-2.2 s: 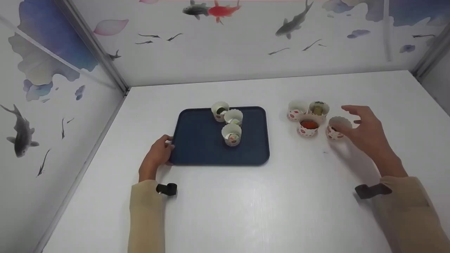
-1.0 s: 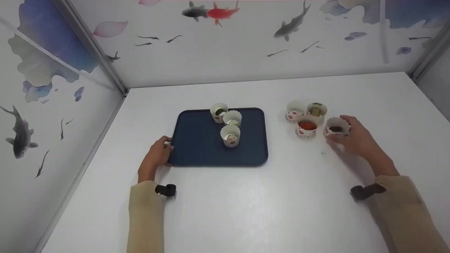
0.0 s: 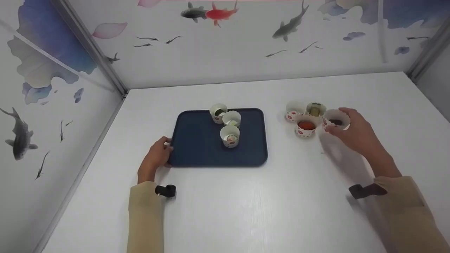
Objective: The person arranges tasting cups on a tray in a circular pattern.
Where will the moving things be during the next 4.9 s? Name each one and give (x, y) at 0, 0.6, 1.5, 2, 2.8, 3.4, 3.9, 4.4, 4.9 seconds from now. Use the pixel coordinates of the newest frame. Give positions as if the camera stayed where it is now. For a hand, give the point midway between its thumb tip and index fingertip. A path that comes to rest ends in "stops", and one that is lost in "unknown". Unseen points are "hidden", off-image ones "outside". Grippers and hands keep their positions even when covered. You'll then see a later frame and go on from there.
paper cup with dark contents: (336, 122) (312, 126) (269, 141) (240, 146) (213, 143) (212, 137) (214, 140) stops
right hand: (334, 119) (310, 124) (269, 140) (243, 146) (215, 144) (213, 137) (216, 140) (221, 140) (225, 143)

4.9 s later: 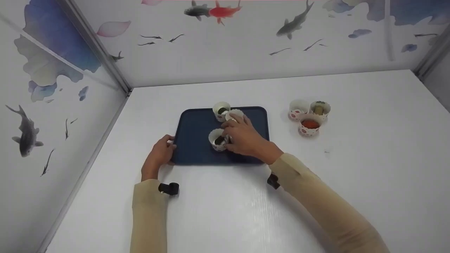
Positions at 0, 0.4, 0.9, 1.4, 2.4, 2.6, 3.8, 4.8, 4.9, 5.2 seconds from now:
paper cup with red contents: (309, 125) (309, 125) (309, 125) (309, 125) (309, 125) (309, 125) (310, 123) (306, 125) (304, 126) (297, 124)
right hand: (228, 142) (229, 145) (231, 142) (251, 126) (299, 115) (303, 115) (315, 122) (309, 123) (306, 123) (300, 123)

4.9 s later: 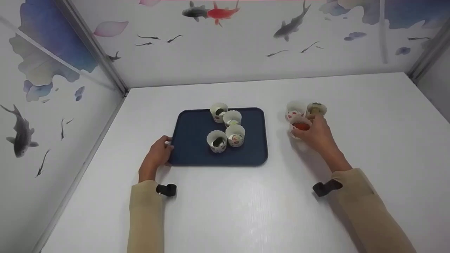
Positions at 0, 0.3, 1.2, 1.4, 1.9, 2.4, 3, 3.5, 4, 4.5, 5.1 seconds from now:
paper cup with red contents: (301, 127) (294, 126) (263, 122) (252, 120) (232, 119) (215, 118) (198, 123) (198, 130) (199, 136) stops
right hand: (303, 124) (296, 124) (264, 122) (254, 120) (234, 120) (217, 118) (201, 124) (200, 129) (202, 136) (203, 138) (212, 128)

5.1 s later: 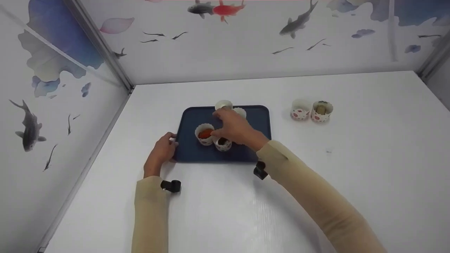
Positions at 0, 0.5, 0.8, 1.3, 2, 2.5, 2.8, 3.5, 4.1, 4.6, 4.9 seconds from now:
right hand: (216, 125) (232, 117) (245, 111) (282, 100) (305, 96) (314, 96) (317, 101) (316, 108) (321, 108) (323, 106) (324, 103)

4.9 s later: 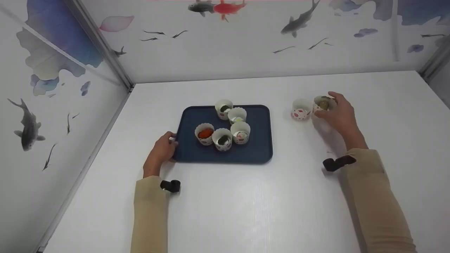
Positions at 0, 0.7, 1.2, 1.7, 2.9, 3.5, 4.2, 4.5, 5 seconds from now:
paper cup with yellow-green contents: (323, 105) (318, 99) (307, 102) (293, 108) (245, 111) (224, 108) (207, 108) (202, 112) (201, 117)
right hand: (325, 103) (316, 99) (305, 102) (292, 109) (243, 111) (225, 108) (207, 108) (202, 111) (201, 117)

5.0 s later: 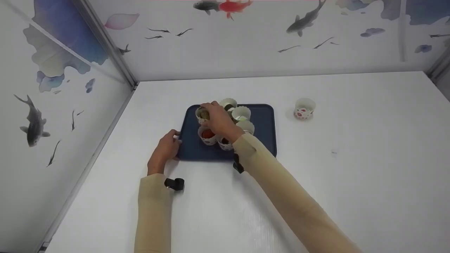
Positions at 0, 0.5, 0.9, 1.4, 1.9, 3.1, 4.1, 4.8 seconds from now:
right hand: (205, 115) (205, 120) (206, 120) (212, 107) (227, 100) (279, 98) (303, 101) (306, 105)

